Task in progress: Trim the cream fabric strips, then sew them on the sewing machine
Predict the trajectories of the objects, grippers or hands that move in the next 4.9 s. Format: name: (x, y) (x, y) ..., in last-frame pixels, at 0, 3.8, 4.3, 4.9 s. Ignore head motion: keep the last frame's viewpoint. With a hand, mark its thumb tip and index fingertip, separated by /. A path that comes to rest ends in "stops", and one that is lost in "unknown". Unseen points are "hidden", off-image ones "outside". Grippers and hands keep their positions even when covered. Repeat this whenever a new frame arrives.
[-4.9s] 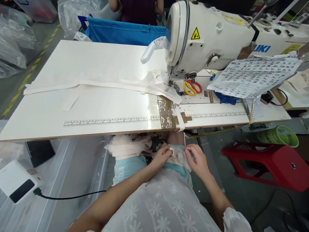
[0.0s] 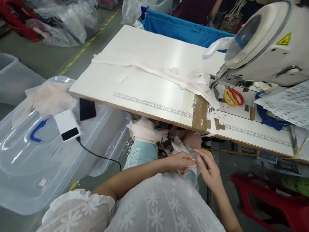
cream fabric strip: (186, 158) (201, 117) (178, 127) (154, 133)
right hand: (198, 159)/(194, 155) (246, 135)/(246, 128) (231, 144)/(226, 139) (187, 154)/(187, 156)

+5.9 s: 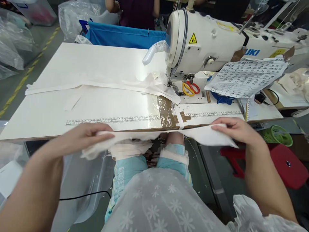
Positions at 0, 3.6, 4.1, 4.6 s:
cream fabric strip: (154, 134) (165, 113) (141, 130) hidden
right hand: (212, 126)/(212, 128) (204, 115)/(205, 108) (189, 134)/(186, 133) (173, 148)/(171, 149)

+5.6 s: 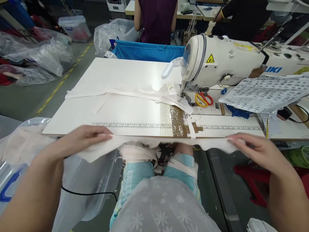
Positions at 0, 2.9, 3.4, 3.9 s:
cream fabric strip: (162, 140) (180, 122) (160, 139) (139, 150)
right hand: (232, 141)/(227, 141) (225, 128)/(223, 122) (213, 143)/(209, 139) (180, 153)/(182, 158)

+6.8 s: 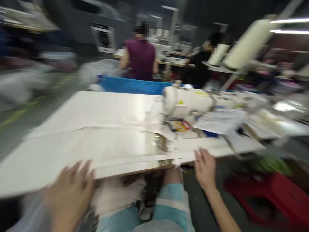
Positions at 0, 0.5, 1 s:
cream fabric strip: (145, 159) (163, 155) (159, 155)
right hand: (200, 166)/(197, 155) (201, 155)/(199, 147) (199, 162)/(200, 152)

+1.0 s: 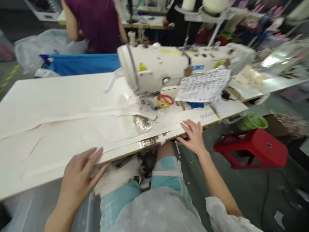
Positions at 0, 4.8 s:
cream fabric strip: (167, 173) (137, 134)
right hand: (179, 136)/(179, 127) (185, 126)/(182, 121)

